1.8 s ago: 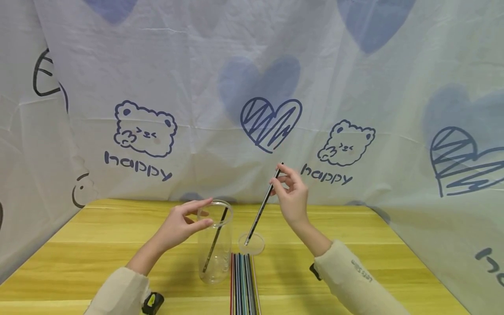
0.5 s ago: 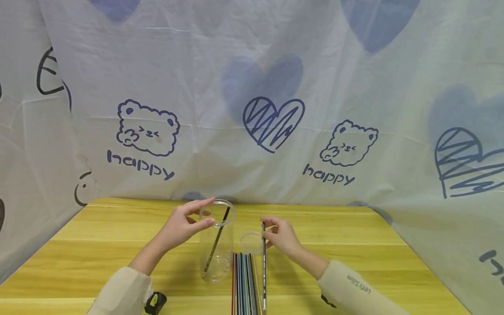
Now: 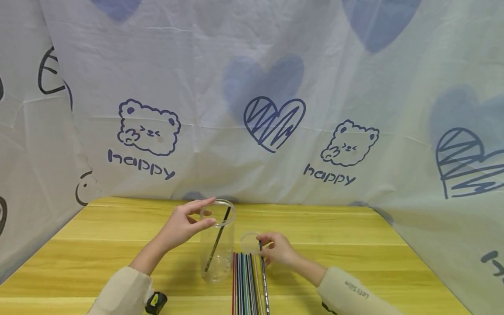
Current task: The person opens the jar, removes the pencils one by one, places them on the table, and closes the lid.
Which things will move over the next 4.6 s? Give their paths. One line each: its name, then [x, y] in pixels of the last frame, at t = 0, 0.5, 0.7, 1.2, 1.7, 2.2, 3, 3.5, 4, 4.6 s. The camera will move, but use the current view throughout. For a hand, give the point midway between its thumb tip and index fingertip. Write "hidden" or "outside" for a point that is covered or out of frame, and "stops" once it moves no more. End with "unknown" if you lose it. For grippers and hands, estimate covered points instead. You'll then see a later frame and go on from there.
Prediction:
right hand: [257, 241] [256, 250] [256, 251] [255, 257] [256, 258] [257, 257] [251, 222] [242, 208] [231, 204] [226, 206]

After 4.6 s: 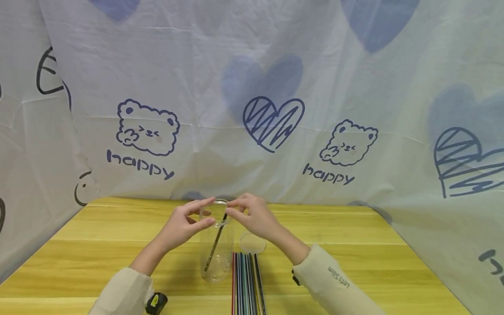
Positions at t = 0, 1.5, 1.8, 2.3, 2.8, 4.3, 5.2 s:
black striped pencil: [217, 239] [212, 240] [214, 233] [215, 228] [230, 219] [259, 177] [264, 201]
right hand: [225, 206] [217, 208] [220, 205] [224, 196] [231, 184] [271, 150] [270, 172]

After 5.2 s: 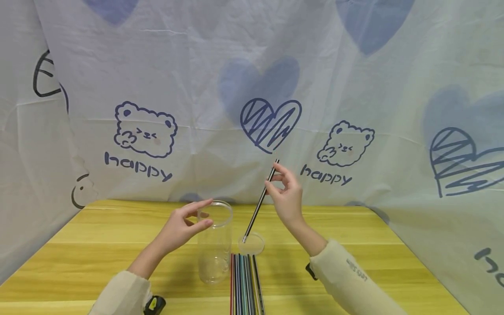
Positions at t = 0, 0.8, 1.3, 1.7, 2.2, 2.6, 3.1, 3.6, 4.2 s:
black striped pencil: [261, 201] [260, 230] [264, 245] [266, 259] [266, 276] [268, 281] [264, 285] stops
right hand: [267, 172] [261, 197] [264, 210] [262, 221] [260, 235] [260, 245] [257, 256] [256, 261] [257, 263]

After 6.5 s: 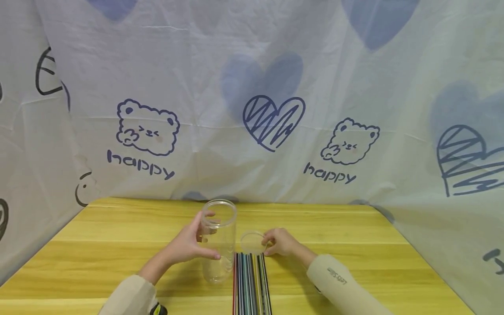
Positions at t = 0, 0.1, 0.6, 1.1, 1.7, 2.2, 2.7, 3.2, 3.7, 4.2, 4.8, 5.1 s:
clear round jar lid: [254, 242] [254, 242] [261, 241] [266, 239] [268, 229] [268, 219] [264, 213] [246, 211] [243, 214] stops
left hand: [219, 228] [219, 229] [220, 227] [218, 225] [221, 224] [223, 225] [226, 226] stops
right hand: [261, 245] [262, 245] [267, 248] [269, 238] [269, 223] [269, 211] [258, 201] [238, 204] [233, 210] [231, 210] [228, 205] [232, 197]

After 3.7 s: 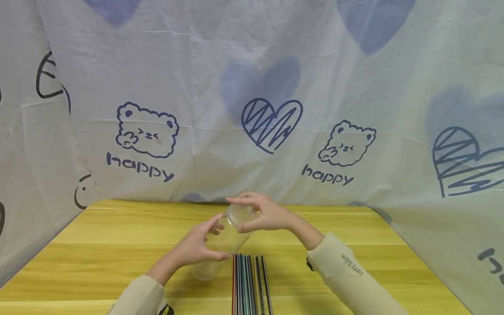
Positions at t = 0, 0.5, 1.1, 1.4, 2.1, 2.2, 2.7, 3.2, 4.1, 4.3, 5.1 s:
right hand: [231, 211] [230, 212] [227, 207] [231, 199] [237, 211] [235, 210] [235, 207] [236, 211] [240, 210] [231, 206] [234, 216]

